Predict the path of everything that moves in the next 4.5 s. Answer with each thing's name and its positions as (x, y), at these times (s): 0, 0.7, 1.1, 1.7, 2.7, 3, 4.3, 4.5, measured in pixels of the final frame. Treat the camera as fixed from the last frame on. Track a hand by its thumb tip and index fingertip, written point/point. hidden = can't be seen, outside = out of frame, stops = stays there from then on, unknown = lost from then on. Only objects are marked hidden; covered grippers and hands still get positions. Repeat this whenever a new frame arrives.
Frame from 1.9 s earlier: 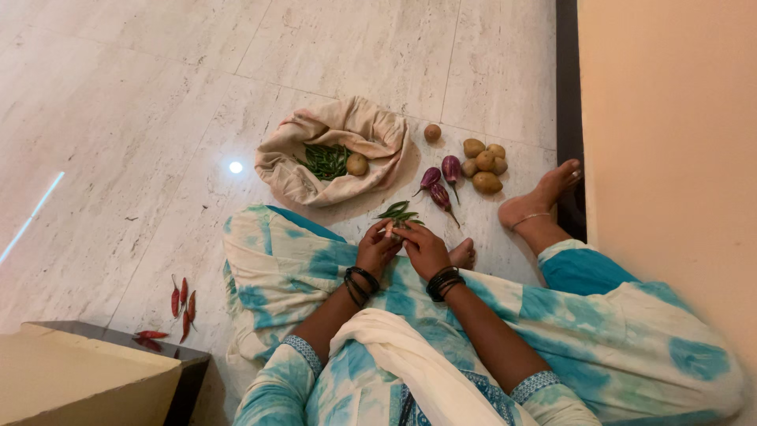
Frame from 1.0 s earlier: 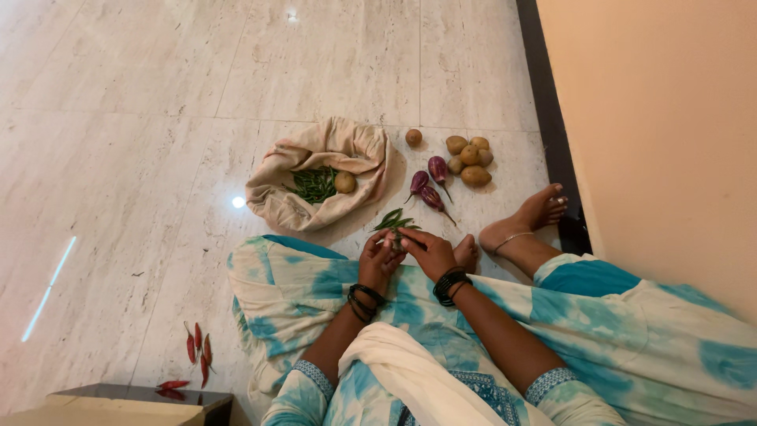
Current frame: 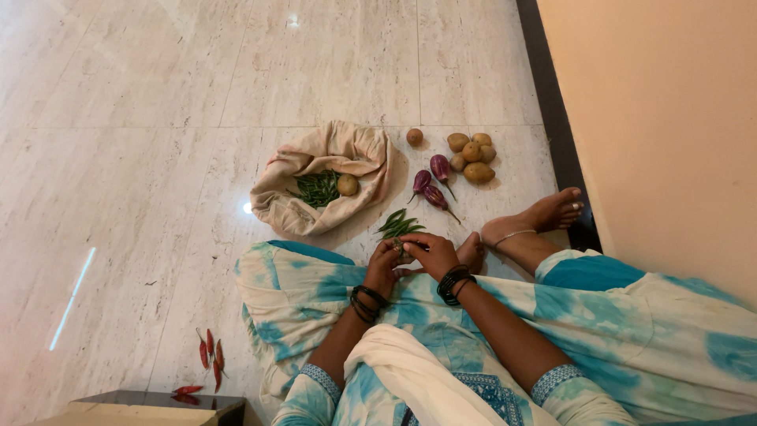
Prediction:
small pink onion: (400, 251) (401, 250) (390, 245) hidden (398, 254) (386, 241) (397, 253) (386, 245)
left hand: (396, 250)/(399, 241) (399, 251)/(401, 244) (385, 245)/(385, 241) (408, 260)/(405, 245) (402, 256)/(398, 247) (382, 248)/(378, 237) (398, 256)/(395, 245) (386, 252)/(381, 242)

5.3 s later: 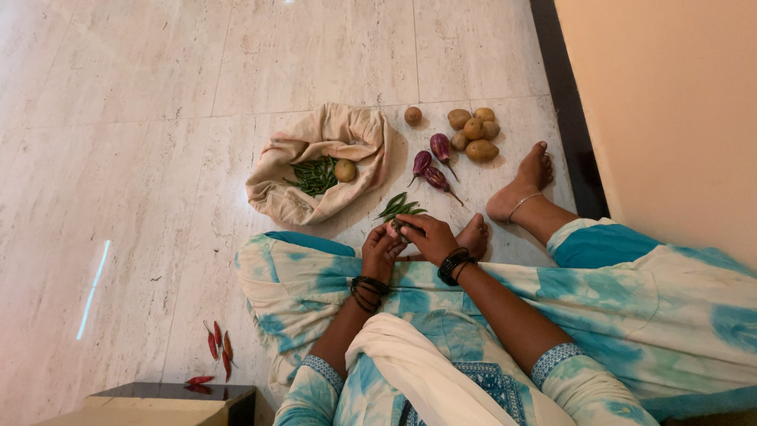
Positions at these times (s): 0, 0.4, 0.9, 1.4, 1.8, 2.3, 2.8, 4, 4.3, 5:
small dark patterned rag: (399, 226) (396, 229) (403, 229) (411, 229) (416, 229) (417, 225) (410, 235) (398, 229) (395, 228) (403, 224)

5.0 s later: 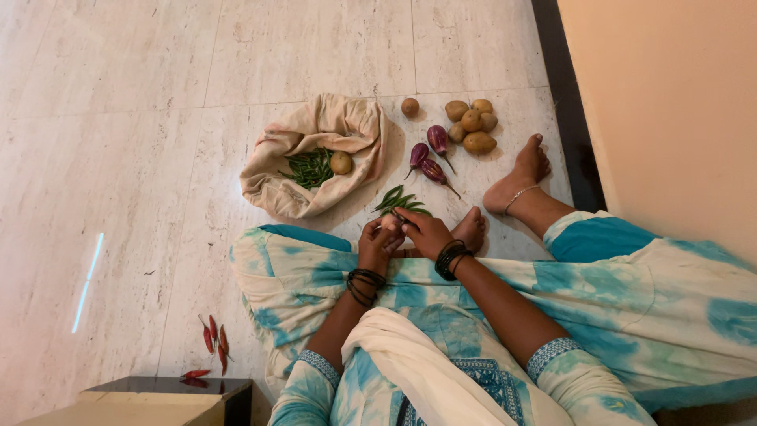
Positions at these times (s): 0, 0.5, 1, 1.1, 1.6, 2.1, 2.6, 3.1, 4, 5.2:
small dark patterned rag: (400, 217) (397, 218) (394, 220) (394, 220) (392, 222) (390, 224) hidden hidden (408, 230) (405, 230)
left hand: (389, 226)/(385, 219) (395, 228)/(398, 221) (381, 222)/(377, 218) (383, 222)/(381, 220) (399, 232)/(401, 225) (380, 224)/(377, 217) (390, 225)/(387, 220) (397, 229)/(398, 219) (390, 227)/(388, 218) (383, 225)/(379, 219)
right hand: (404, 228)/(398, 208) (407, 220)/(402, 210) (403, 231)/(394, 223) (405, 230)/(397, 221) (403, 224)/(397, 216) (406, 232)/(389, 217) (404, 231)/(396, 214) (405, 223)/(401, 214) stops

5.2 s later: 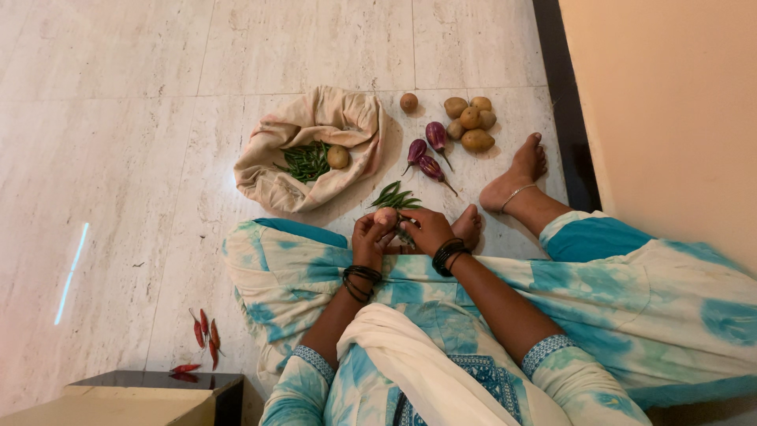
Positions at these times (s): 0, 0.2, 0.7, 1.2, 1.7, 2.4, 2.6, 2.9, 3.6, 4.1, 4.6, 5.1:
small pink onion: (386, 218) (386, 219) (401, 232) (390, 220) (387, 219) (385, 218) (383, 216) (393, 225) (398, 228) (386, 217) (400, 226) (391, 223)
left hand: (381, 222)/(376, 216) (385, 223)/(379, 213) (401, 235)/(403, 225) (390, 224)/(388, 219) (383, 222)/(382, 216) (379, 222)/(380, 216) (379, 221)/(378, 215) (391, 227)/(391, 221) (397, 227)/(397, 223) (385, 223)/(382, 214) (399, 229)/(398, 221) (393, 222)/(393, 213)

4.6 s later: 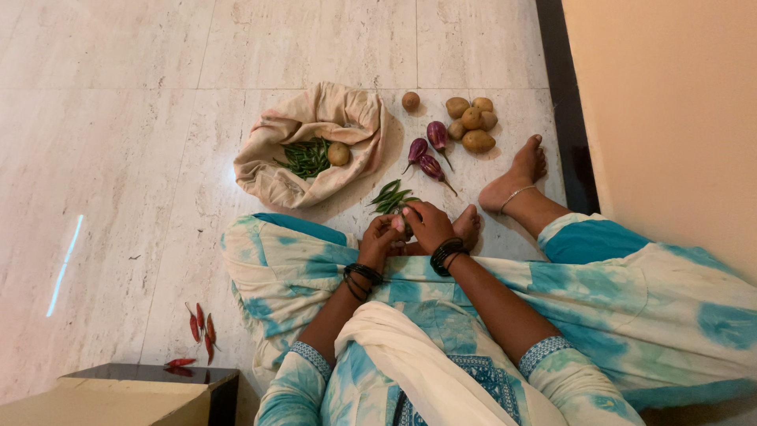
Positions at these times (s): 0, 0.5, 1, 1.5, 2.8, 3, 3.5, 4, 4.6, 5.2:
small pink onion: (399, 224) (392, 219) (395, 218) (396, 224) (412, 130) (414, 118) stops
round yellow-brown potato: (338, 154) (338, 154) (338, 154) (338, 154) (338, 154) (338, 154) (371, 169) (407, 185) (402, 240) (395, 250)
small dark patterned rag: (407, 226) (403, 211) hidden hidden (451, 258) (456, 256) (458, 253) (473, 253) (428, 236) (400, 235)
left hand: (397, 227)/(396, 219) (391, 220)/(391, 211) (392, 224)/(387, 206) (396, 228)/(395, 215) (400, 126)/(395, 115) (404, 125)/(397, 113) (358, 145)/(350, 135) (402, 186)/(399, 173) (397, 239)/(402, 223) (388, 240)/(393, 230)
right hand: (406, 210)/(407, 204) (399, 217)/(397, 195) (403, 206)/(404, 210) (397, 210)/(396, 201) (450, 263)/(450, 249) (454, 262)/(454, 247) (459, 261)/(458, 246) (469, 264)/(474, 235) (424, 247)/(428, 224) (398, 247)/(386, 233)

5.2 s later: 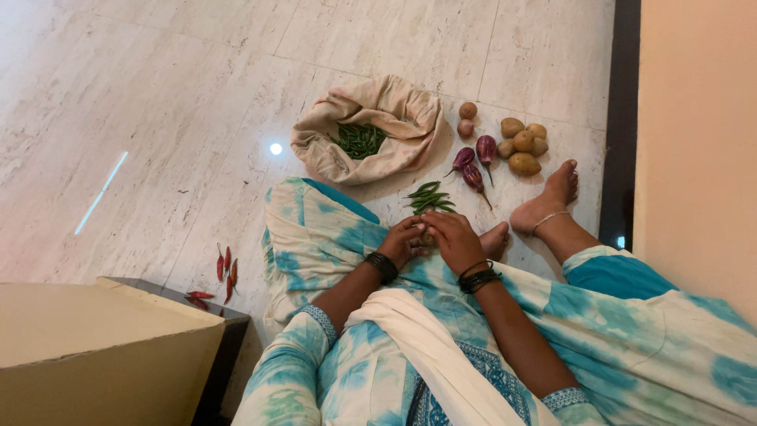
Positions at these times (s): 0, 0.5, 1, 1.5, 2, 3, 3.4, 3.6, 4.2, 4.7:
small dark patterned rag: (441, 215) (423, 217) (439, 214) (455, 212) (434, 229) (423, 216) (426, 218) (427, 218) stops
right hand: (432, 230)/(425, 214) (431, 231)/(423, 219) (436, 224)/(438, 215) (455, 218)/(455, 198) (444, 228)/(436, 222) (429, 234)/(425, 220) (434, 225)/(439, 218) (429, 228)/(431, 213) (437, 223)/(438, 215) (438, 222)/(438, 213)

